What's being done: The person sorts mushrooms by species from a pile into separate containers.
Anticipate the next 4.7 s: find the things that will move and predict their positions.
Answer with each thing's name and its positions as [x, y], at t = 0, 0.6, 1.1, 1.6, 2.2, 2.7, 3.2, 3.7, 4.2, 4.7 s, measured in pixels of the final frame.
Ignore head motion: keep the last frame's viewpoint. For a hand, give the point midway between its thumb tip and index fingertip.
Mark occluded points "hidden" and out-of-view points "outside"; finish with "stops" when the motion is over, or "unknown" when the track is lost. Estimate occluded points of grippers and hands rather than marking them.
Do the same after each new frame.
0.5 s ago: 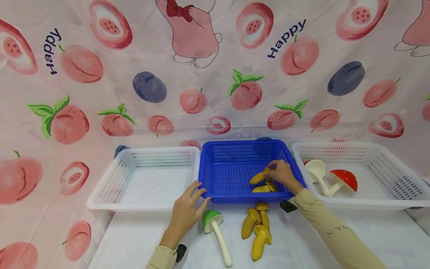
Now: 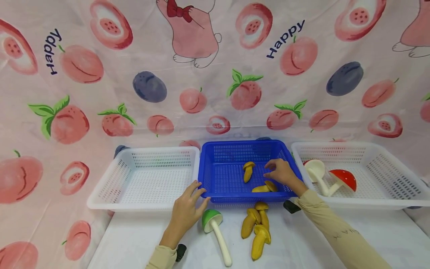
yellow toy mushroom: [259, 241] [259, 241] [259, 241] [259, 241] [259, 241] [259, 241] [258, 243] [256, 242] [255, 235] [253, 222]
right hand: [265, 171] [267, 173] [268, 184] [269, 198] [266, 214] [263, 224] [258, 235] [258, 235] [258, 228] [258, 216]

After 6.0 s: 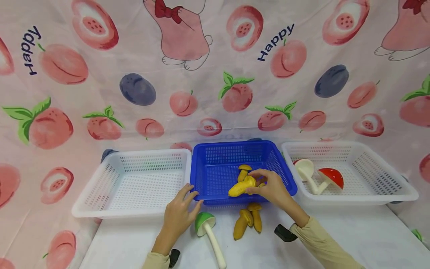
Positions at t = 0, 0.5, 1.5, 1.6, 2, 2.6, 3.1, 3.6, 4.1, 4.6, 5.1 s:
right hand: [248, 183] [246, 179] [243, 180] [242, 181] [243, 183] [241, 180] [243, 181] [245, 190] [246, 200] [244, 209] [242, 219]

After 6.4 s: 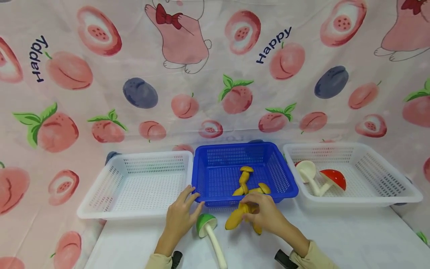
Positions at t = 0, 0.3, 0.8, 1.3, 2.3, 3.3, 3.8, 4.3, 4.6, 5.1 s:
yellow toy mushroom: [236, 217] [235, 207] [233, 190] [229, 182] [228, 190] [224, 180] stops
left hand: [202, 199] [203, 199] [203, 199] [203, 199] [202, 199] [228, 212] [250, 216] [260, 215] [256, 216] [256, 217]
right hand: [242, 210] [241, 201] [238, 184] [233, 177] [233, 184] [279, 182] [291, 189] [292, 189] unknown

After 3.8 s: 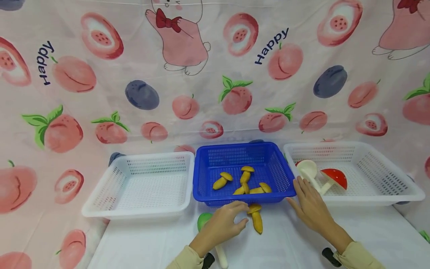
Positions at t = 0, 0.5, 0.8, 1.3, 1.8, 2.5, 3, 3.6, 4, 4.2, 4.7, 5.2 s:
yellow toy mushroom: [256, 218] [258, 220] [257, 220] [259, 224] [258, 225] [256, 216] [251, 209] [240, 187] [234, 179] [233, 177] [233, 177] [230, 183]
left hand: [250, 215] [260, 215] [257, 215] [257, 216] [255, 218] [252, 214] [247, 206] [238, 185] [232, 179] [231, 176] [231, 177] [228, 182]

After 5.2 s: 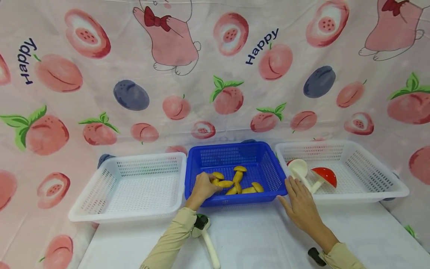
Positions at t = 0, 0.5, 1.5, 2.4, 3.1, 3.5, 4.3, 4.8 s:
green-capped toy mushroom with white stem: [206, 236] [206, 236] [206, 236] [206, 236] [206, 235] [206, 231] [201, 229] [200, 225]
left hand: [220, 182] [218, 185] [221, 188] [205, 215] [199, 227] [201, 225] [198, 226] [196, 222]

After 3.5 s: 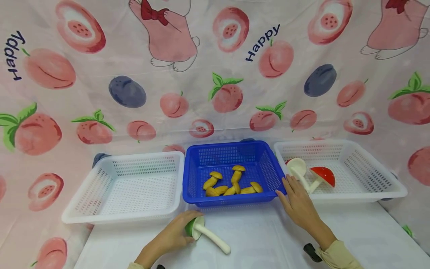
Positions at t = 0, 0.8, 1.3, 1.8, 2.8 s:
green-capped toy mushroom with white stem: [205, 232] [201, 231] [200, 227] [193, 220] [167, 198]
left hand: [199, 226] [197, 227] [194, 223] [186, 218] [160, 197]

